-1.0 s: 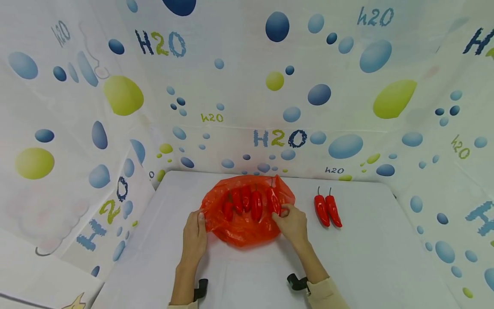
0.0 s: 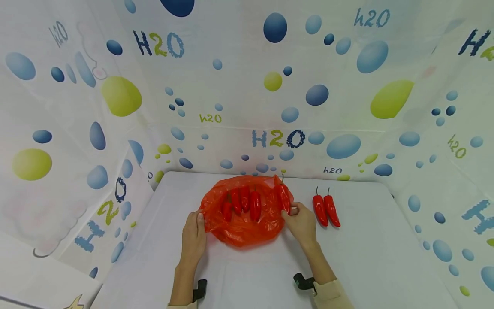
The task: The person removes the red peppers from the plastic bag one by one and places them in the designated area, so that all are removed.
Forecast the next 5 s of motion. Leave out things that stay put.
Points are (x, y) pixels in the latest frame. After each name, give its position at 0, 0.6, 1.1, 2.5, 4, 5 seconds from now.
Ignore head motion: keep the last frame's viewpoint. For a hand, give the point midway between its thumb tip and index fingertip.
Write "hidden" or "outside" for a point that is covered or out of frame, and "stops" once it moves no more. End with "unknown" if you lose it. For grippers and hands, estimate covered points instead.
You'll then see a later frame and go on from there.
red pepper: (285, 198) (291, 198) (298, 201) (309, 208) stops
right hand: (280, 208) (287, 209) (293, 211) (308, 218) (298, 205) (263, 201)

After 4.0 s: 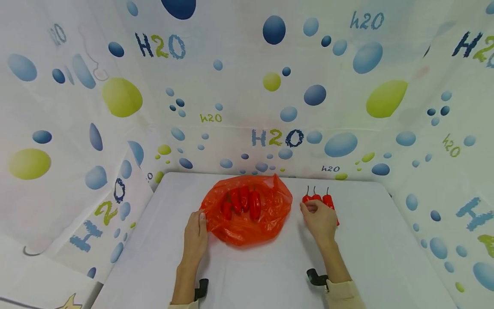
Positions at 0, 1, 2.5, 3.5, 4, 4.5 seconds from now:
red pepper: (255, 205) (255, 205) (255, 205) (258, 203) (260, 202) (265, 202)
right hand: (298, 204) (263, 200) (252, 216) (257, 212) (260, 212) (265, 211)

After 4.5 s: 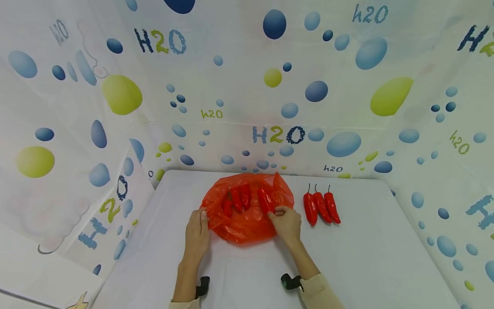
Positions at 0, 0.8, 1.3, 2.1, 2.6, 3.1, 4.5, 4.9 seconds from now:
red pepper: (266, 201) (272, 198) (275, 198) (282, 196) (285, 197) (289, 198) (300, 206) (301, 207)
right hand: (265, 211) (272, 210) (274, 209) (281, 208) (285, 208) (287, 209) (298, 217) (300, 217)

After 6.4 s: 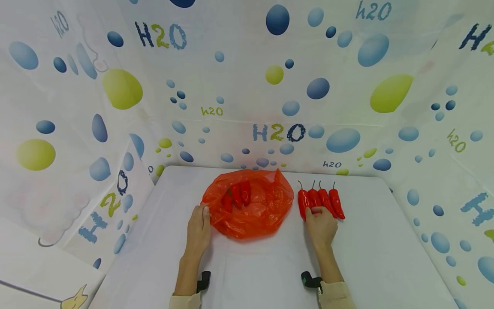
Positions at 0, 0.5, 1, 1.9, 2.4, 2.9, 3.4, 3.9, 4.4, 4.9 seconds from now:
right hand: (305, 209) (293, 202) (272, 202) (246, 203) (237, 209) (229, 213) (225, 216) (224, 216) (222, 220) (220, 220)

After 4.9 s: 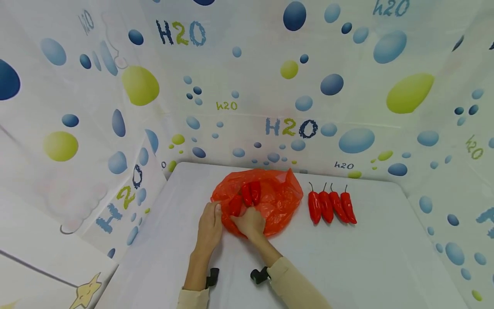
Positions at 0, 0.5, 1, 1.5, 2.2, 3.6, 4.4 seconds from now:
red pepper: (235, 206) (236, 205) (242, 201) (249, 193) (253, 193) (265, 195) (273, 198)
right hand: (230, 218) (232, 218) (238, 213) (244, 204) (248, 203) (261, 204) (269, 205)

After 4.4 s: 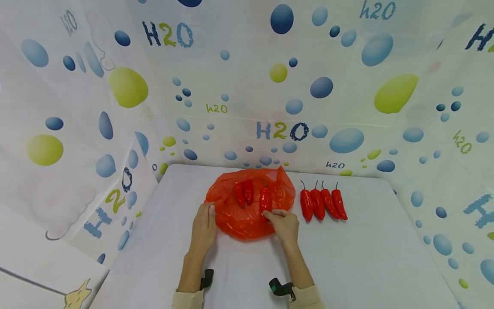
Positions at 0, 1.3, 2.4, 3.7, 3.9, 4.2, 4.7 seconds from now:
red pepper: (266, 203) (282, 206) (305, 212) (328, 218) (332, 221) (335, 223) (340, 227)
right hand: (262, 210) (278, 214) (302, 218) (326, 225) (329, 228) (332, 230) (338, 234)

